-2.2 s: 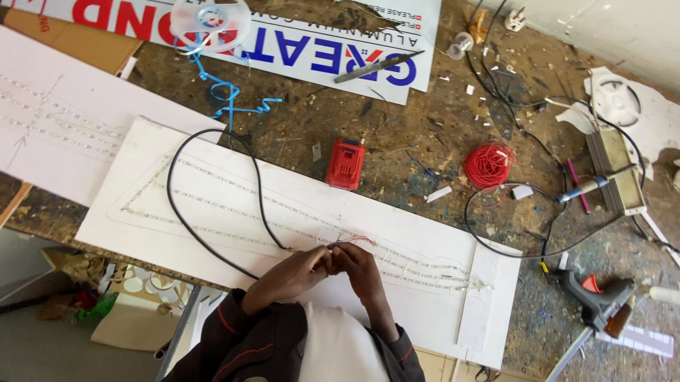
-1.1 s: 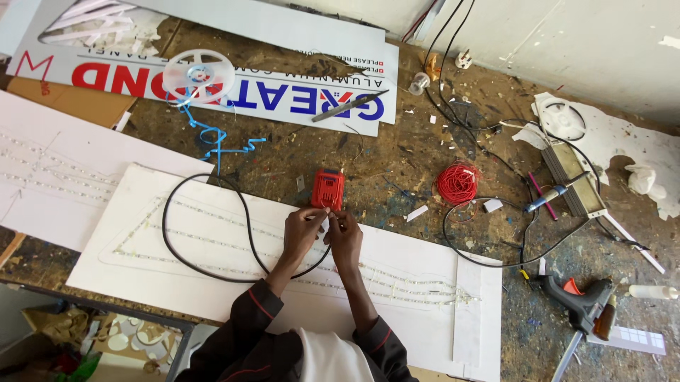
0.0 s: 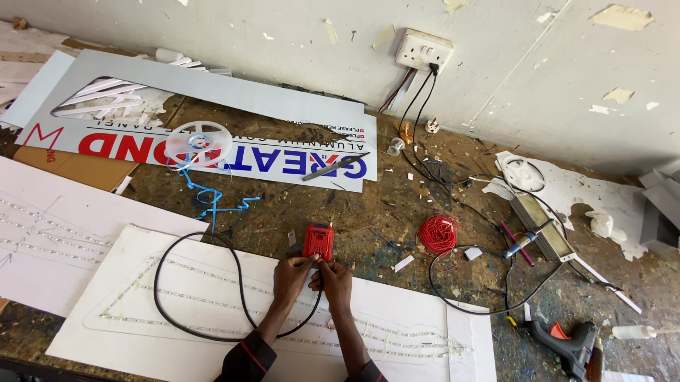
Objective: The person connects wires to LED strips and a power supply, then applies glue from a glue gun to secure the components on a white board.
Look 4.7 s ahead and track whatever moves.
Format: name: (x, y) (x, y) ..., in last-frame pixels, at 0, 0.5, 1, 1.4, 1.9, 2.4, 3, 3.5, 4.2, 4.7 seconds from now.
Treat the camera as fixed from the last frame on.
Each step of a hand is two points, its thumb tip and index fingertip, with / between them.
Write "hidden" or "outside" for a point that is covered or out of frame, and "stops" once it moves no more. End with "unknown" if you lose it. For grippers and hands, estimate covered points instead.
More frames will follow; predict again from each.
black power cable: (161, 260) (163, 261) (167, 251) (175, 246) (167, 254) (171, 252) (172, 247) (184, 244) (187, 240) (266, 271)
black hot glue gun: (569, 347) (569, 347) (569, 347) (569, 347) (569, 347) (569, 347) (569, 347) (569, 347) (569, 347) (584, 355)
left hand: (316, 255)/(315, 261) (313, 262)/(313, 268) (316, 260)/(311, 265) (317, 258)/(312, 263) (317, 259)/(313, 263) (316, 259)/(312, 265) (314, 263)/(309, 265) (317, 263)/(312, 266) (244, 161)/(247, 160) (346, 266)/(340, 237)
right hand: (318, 260)/(316, 268) (317, 262)/(316, 273) (318, 262)/(317, 270) (318, 261)/(318, 268) (319, 263)/(317, 270) (320, 264)/(318, 270) (321, 261)/(326, 267) (320, 262)/(319, 271) (540, 341)/(535, 344) (587, 345)/(567, 348)

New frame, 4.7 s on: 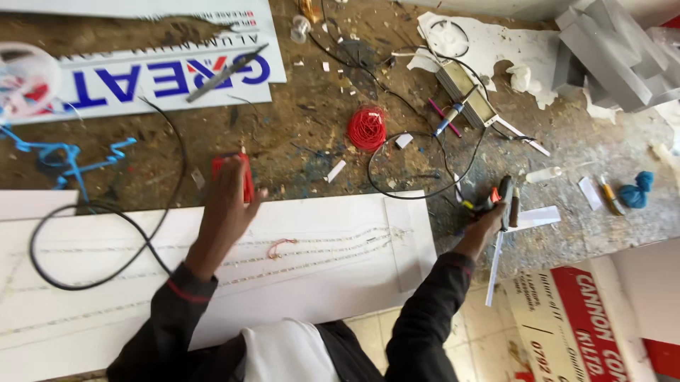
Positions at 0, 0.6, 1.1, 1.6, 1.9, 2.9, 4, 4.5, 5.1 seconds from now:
black hot glue gun: (499, 204) (576, 232) (543, 210) (518, 212) (508, 218) (566, 236) (523, 200) (509, 210) (489, 245)
blue-handled soldering iron: (454, 112) (454, 112) (454, 112) (454, 112) (464, 142) hidden (447, 86) stops
left hand: (263, 191)/(245, 161) (307, 269)/(310, 260) (387, 230)/(390, 212) (426, 161)/(420, 159) (492, 178)/(471, 185) unknown
right hand: (501, 196)/(486, 202) (552, 222)/(552, 220) (514, 212)/(521, 209) (485, 216)/(484, 210) (479, 225)/(480, 215) (524, 241)/(514, 238) (490, 222)/(481, 213) (497, 225)/(502, 218) (469, 244)/(465, 256)

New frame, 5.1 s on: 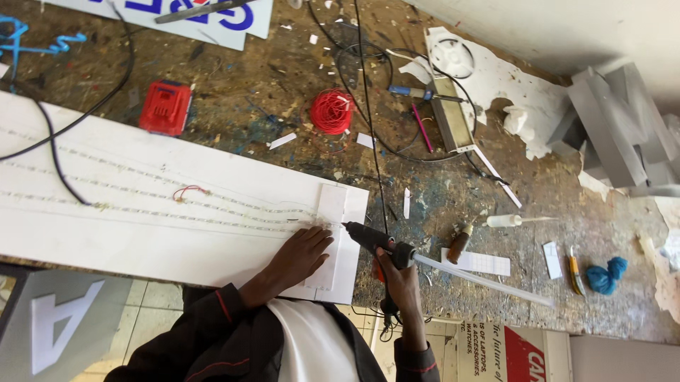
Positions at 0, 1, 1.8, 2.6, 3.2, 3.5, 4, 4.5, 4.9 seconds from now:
black hot glue gun: (382, 246) (381, 246) (373, 245) (364, 242) (360, 225) (343, 217) (332, 218) (300, 219) (222, 216)
left hand: (327, 255)/(331, 240) (334, 255)/(336, 248) (313, 261)/(307, 262) (303, 255)/(298, 257) (294, 222)/(292, 220) (284, 224)/(288, 223) (279, 250)/(272, 255) (267, 262)/(255, 268) (166, 243)/(162, 253)
right hand: (378, 249)/(372, 263) (377, 250)/(374, 255) (370, 254)/(364, 262) (362, 249)/(359, 251) (357, 236)/(353, 232) (341, 228)/(336, 231) (330, 227)/(326, 228) (300, 230)/(298, 227) (220, 231)/(217, 248)

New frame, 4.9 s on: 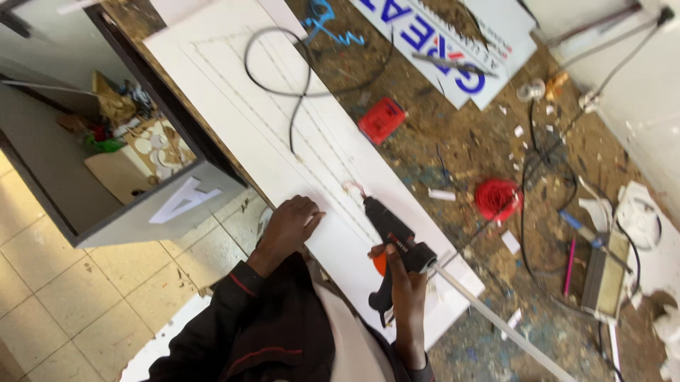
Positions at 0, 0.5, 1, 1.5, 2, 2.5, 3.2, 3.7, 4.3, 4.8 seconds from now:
black power cable: (257, 33) (257, 33) (264, 35) (265, 36) (260, 36) (235, 51) stops
black hot glue gun: (397, 236) (330, 179) (324, 175) (324, 174) (322, 171) (322, 174) (322, 176) stops
left hand: (322, 216)/(314, 220) (286, 146)/(287, 147) (296, 142)/(290, 144) (289, 134)/(290, 134) (279, 135)/(272, 137) (272, 157)/(272, 159) (279, 159)/(277, 159) (283, 153)/(281, 155) stops
right hand: (390, 246)/(376, 255) (326, 182)/(324, 191) (321, 179)/(318, 187) (318, 179)/(318, 183) (317, 176)/(313, 184) (316, 176)/(314, 183) (317, 180)/(314, 185) (317, 185)/(317, 192) stops

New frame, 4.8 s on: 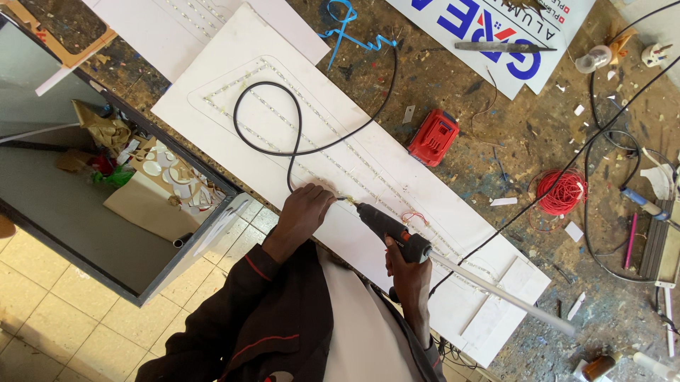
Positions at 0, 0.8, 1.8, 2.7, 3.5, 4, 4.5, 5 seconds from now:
left hand: (335, 199)/(330, 199) (338, 199)/(330, 200) (338, 199)/(330, 201) (337, 198)/(330, 201) (337, 199)/(330, 201) (338, 198)/(331, 198) (337, 198)/(330, 197) (313, 173)/(313, 164)
right hand: (389, 241)/(387, 246) (386, 239)/(386, 248) (387, 241)/(383, 249) (386, 240)/(378, 259) (383, 235)/(380, 251) (378, 236)/(387, 249) (381, 238)/(382, 247) (390, 241)/(389, 242)

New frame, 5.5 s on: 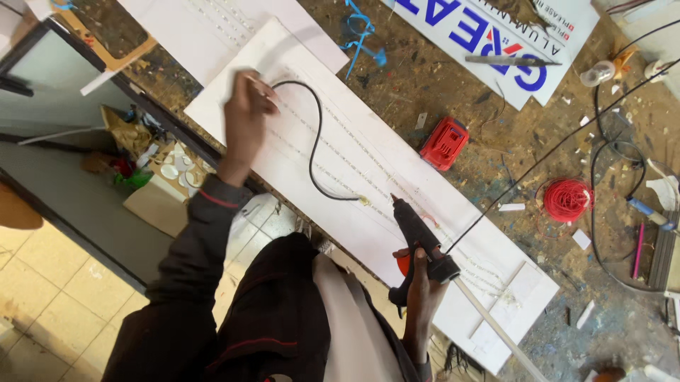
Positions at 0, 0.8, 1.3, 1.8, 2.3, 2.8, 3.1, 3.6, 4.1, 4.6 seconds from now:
black power cable: (278, 85) (173, 78) (154, 82) stops
black hot glue gun: (425, 242) (395, 222) (388, 229) (373, 234) (369, 232) (382, 236) stops
left hand: (256, 86)/(261, 87) (283, 139)/(298, 128) (290, 164)/(295, 165) (320, 191)/(325, 191) (325, 194)/(326, 192) stops
right hand: (420, 250)/(406, 254) (390, 225)/(382, 223) (382, 234)/(367, 237) (368, 238)/(355, 258) (365, 237)/(358, 262) (378, 240)/(367, 263) (381, 241)/(369, 260) (378, 237)/(371, 244) (381, 240)/(369, 259) (378, 239)/(368, 252)

